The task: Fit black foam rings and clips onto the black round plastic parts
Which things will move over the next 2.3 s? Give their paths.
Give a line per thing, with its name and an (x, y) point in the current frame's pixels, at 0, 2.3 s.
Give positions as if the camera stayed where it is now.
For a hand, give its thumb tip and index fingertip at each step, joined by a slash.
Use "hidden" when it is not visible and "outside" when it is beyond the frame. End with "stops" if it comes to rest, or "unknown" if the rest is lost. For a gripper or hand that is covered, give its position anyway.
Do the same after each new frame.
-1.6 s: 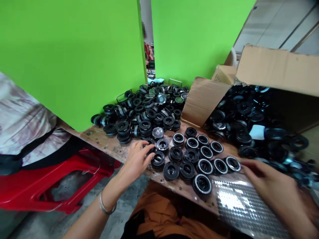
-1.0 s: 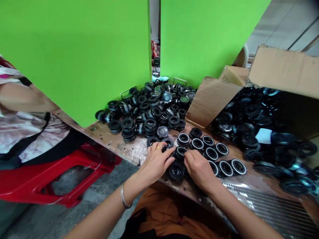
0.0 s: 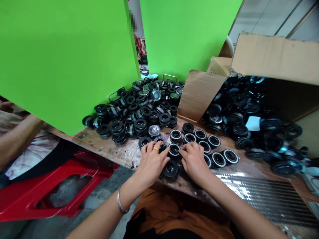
left hand: (168, 157)/(170, 148) (143, 150)/(146, 143)

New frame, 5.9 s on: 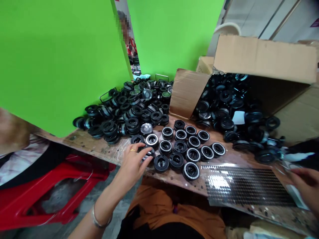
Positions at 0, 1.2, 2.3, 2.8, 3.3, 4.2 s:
thin silver ring: (282, 170) (180, 146) stops
thin silver ring: hidden hidden (304, 194) (273, 171) (241, 149) (201, 157)
left hand: (150, 157)/(152, 149) (175, 152)/(176, 147) (174, 150)/(176, 143) (152, 158)/(155, 149) (148, 153)/(150, 145) (142, 165)/(145, 157)
right hand: (275, 163)/(273, 163) (188, 150)/(182, 150) (313, 206)/outside unknown

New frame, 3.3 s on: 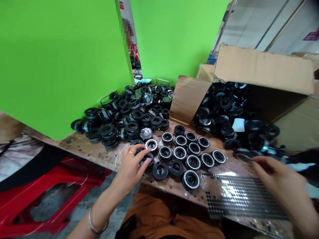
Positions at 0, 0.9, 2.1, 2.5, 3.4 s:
thin silver ring: (244, 158) (202, 165) (194, 175) (177, 166) (176, 168)
left hand: (148, 159)/(151, 150) (142, 172)/(145, 163) (158, 177)/(161, 169) (169, 178)/(173, 167) (175, 186)/(175, 169)
right hand: (244, 160)/(243, 159) (209, 169)/(208, 167) (203, 180)/(198, 176) (184, 176)/(179, 173) (187, 177)/(180, 171)

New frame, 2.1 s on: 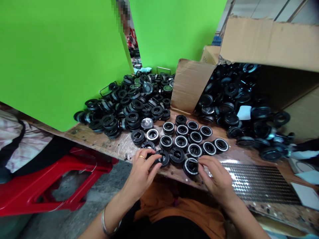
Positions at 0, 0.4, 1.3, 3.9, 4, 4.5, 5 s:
thin silver ring: (193, 162) (177, 154) stops
thin silver ring: hidden hidden hidden hidden hidden (174, 151) (144, 149)
left hand: (158, 164)/(161, 157) (169, 166)/(173, 155) (174, 172)/(174, 157) (140, 155)/(141, 145) (140, 156)/(141, 146) (136, 157)/(138, 147) (133, 159)/(140, 152)
right hand: (202, 167)/(197, 163) (184, 163)/(178, 160) (186, 164)/(180, 159) unknown

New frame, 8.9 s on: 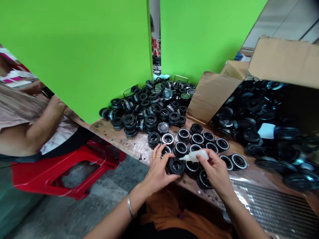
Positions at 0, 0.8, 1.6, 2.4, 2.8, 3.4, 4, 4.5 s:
small white glue bottle: (196, 156) (195, 156) (188, 166) (194, 150) (215, 124) (216, 121) (210, 122) (204, 116)
right hand: (198, 155)/(197, 154) (197, 156)/(197, 155) (188, 166)/(187, 166) (199, 144)/(196, 148) (218, 120)/(216, 123) (217, 118)/(217, 121) (208, 121)/(210, 124) (203, 115)/(205, 117)

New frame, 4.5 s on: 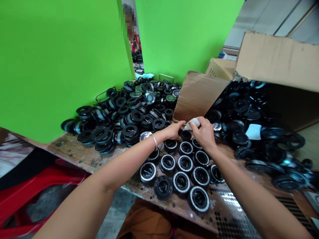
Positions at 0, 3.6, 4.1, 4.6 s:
small white glue bottle: (192, 124) outside hidden hidden
right hand: (191, 123)/(193, 124) outside unknown

